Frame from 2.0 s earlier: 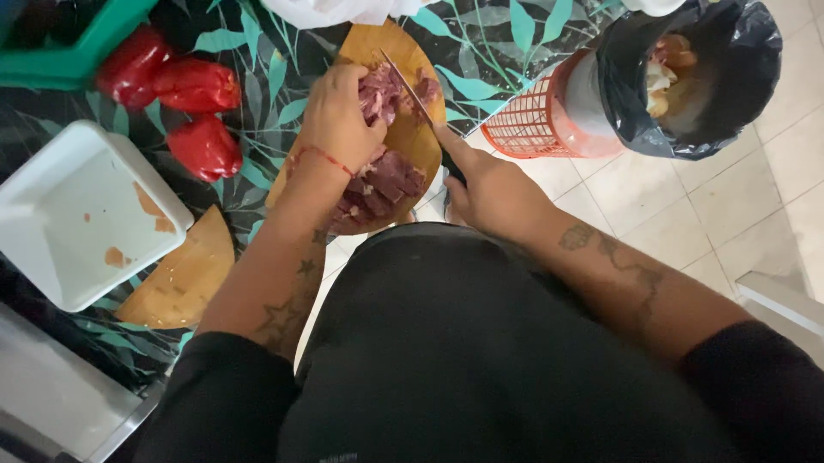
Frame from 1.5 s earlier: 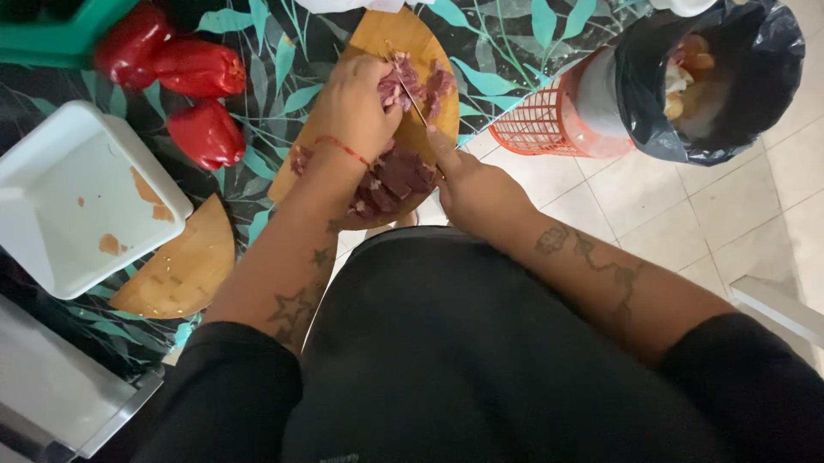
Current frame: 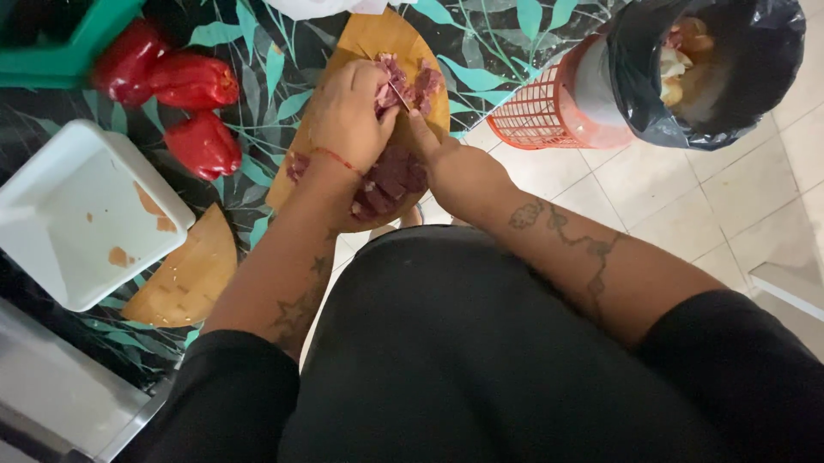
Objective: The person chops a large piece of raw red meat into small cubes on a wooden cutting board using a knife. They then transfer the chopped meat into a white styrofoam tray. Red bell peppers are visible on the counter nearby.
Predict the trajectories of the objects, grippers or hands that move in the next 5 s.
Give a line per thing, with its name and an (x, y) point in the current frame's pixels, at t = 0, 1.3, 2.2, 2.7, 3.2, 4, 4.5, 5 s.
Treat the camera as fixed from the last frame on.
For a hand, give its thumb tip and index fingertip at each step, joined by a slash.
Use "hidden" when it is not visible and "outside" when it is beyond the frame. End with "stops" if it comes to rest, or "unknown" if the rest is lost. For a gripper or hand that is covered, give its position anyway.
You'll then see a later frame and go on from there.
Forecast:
black-handled kitchen knife: (408, 109) (414, 116) (428, 134) (455, 141) (411, 124) (403, 121) stops
bunch of raw red meat pieces: (389, 85) (389, 88) (390, 87) (378, 87) (372, 89) (372, 82) (376, 86) (379, 85)
left hand: (393, 108)/(383, 83) (389, 100)/(373, 99) (386, 98)/(375, 92) (392, 116)/(367, 73) (384, 106)/(360, 84) (376, 96)/(360, 79) (374, 90)/(359, 102) (380, 104)/(361, 95)
right hand: (435, 165)/(415, 114) (431, 169)/(419, 122) (450, 199)/(438, 147) (495, 211)/(474, 151) (437, 191)/(422, 129) (427, 186)/(411, 126) (418, 168)/(407, 120) (425, 171)/(405, 121)

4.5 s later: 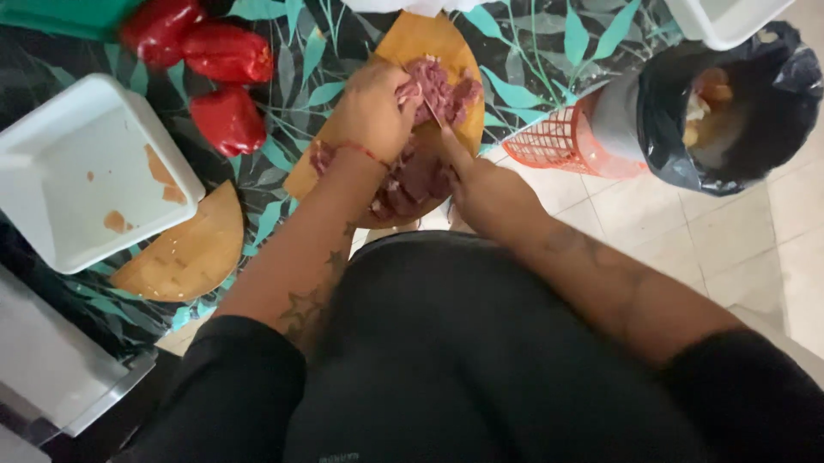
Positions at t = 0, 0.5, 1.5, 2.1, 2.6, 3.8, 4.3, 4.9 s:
black-handled kitchen knife: (438, 122) (438, 124) (439, 122) (440, 133) (439, 128) (466, 141) (455, 143) (433, 141)
bunch of raw red meat pieces: (417, 87) (421, 87) (425, 93) (426, 92) (427, 93) (405, 99) stops
left hand: (415, 91)/(398, 101) (418, 106)/(401, 95) (419, 127)/(417, 103) (414, 112)/(409, 109) (416, 113)/(405, 109) (411, 123)/(388, 78) (414, 122)/(394, 85) (411, 118)/(403, 98)
right hand: (449, 176)/(444, 127) (455, 180)/(443, 128) (445, 180)/(447, 126) (454, 194)/(449, 144) (451, 189)/(444, 135) (492, 197)/(477, 143) (478, 212)/(466, 150) (451, 208)/(441, 154)

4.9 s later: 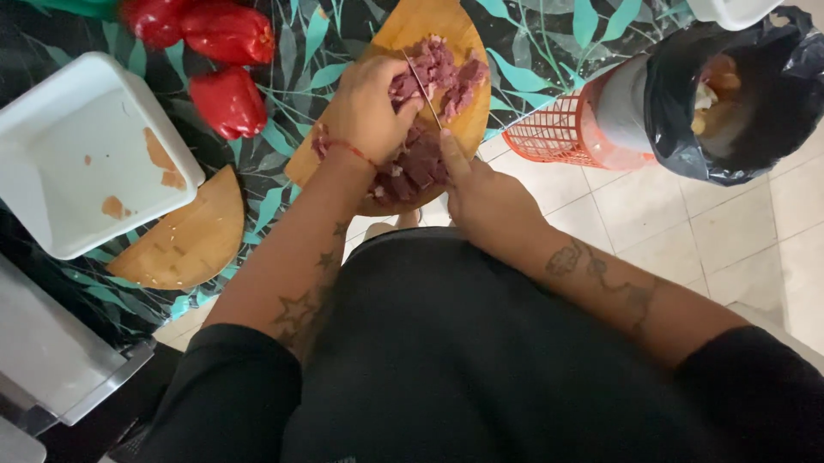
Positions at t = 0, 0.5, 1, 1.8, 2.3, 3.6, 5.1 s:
black-handled kitchen knife: (438, 122) (440, 124) (430, 109) (442, 115) (444, 126) (475, 119) (419, 107)
left hand: (415, 100)/(408, 78) (414, 89)/(405, 77) (413, 98)/(401, 89) (424, 122)/(416, 64) (419, 104)/(417, 100) (417, 106)/(394, 67) (407, 96)/(396, 82)
right hand: (456, 192)/(447, 135) (454, 190)/(448, 129) (452, 167)/(437, 114) (456, 174)/(448, 123) (455, 189)/(454, 133) (498, 182)/(488, 126) (436, 167)/(426, 110)

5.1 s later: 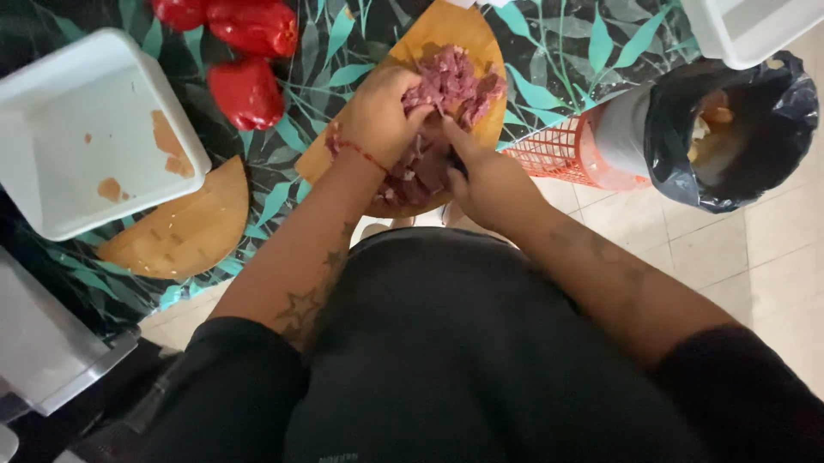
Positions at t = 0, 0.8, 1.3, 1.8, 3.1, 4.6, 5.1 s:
black-handled kitchen knife: (442, 116) (452, 124) (460, 134) (462, 141) (442, 114) (461, 141) (483, 158)
left hand: (428, 103)/(419, 89) (429, 99)/(411, 96) (428, 107)/(412, 93) (426, 100)/(408, 95) (422, 106)/(418, 89) (427, 110)/(406, 91) (426, 113)/(401, 78)
right hand: (453, 175)/(448, 119) (467, 177)/(458, 130) (479, 198)/(468, 147) (483, 206)/(466, 156) (453, 174)/(447, 120) (491, 207)/(466, 155) (515, 224)/(497, 173)

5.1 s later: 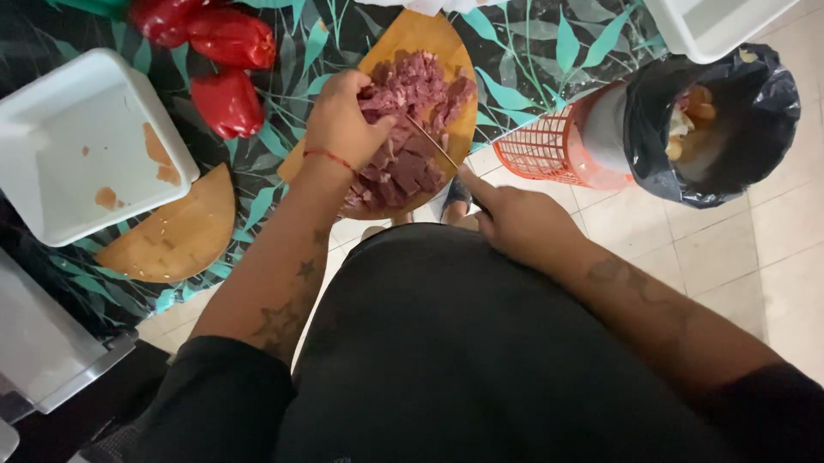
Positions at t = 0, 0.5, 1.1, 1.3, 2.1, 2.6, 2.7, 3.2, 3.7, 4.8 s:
black-handled kitchen knife: (447, 156) (436, 146) (396, 122) (393, 119) (404, 130) (422, 144) (422, 151) (445, 164) (443, 134) (416, 134)
left hand: (394, 115)/(368, 83) (389, 118)/(368, 86) (380, 112)/(372, 99) (376, 109)/(368, 103) (386, 120)/(368, 101) (390, 116)/(367, 99) (388, 119)/(365, 96) (384, 116)/(365, 94) (379, 121)/(369, 104) (392, 111)/(376, 105)
right hand: (480, 219)/(462, 170) (456, 210)/(447, 153) (413, 177)/(402, 126) (412, 172)/(400, 122) (444, 187)/(409, 134) (461, 201)/(429, 158) (458, 214)/(427, 164) (484, 221)/(453, 173) (479, 187)/(455, 144) (437, 185)/(425, 140)

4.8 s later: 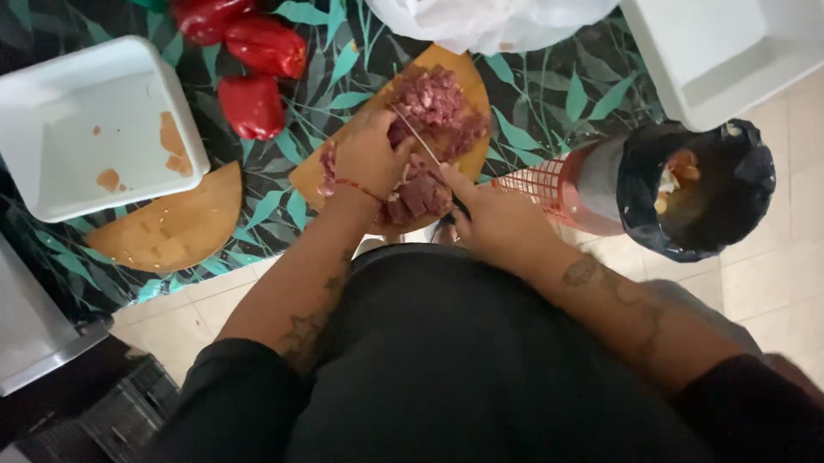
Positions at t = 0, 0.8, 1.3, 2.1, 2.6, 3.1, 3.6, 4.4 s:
black-handled kitchen knife: (435, 161) (408, 141) (447, 170) (467, 126) (467, 126) (467, 126) (475, 150) (445, 176)
left hand: (413, 136)/(398, 128) (412, 131)/(401, 119) (409, 131)/(399, 119) (430, 144)/(409, 115) (417, 144)/(396, 125) (414, 144)/(393, 122) (400, 141)/(390, 137) (403, 143)/(391, 133)
right hand: (451, 211)/(444, 167) (423, 188)/(410, 148) (470, 222)/(454, 185) (704, 156)/(770, 101) outside (591, 90)/(638, 48) (515, 193)/(522, 160) (479, 233)/(464, 190)

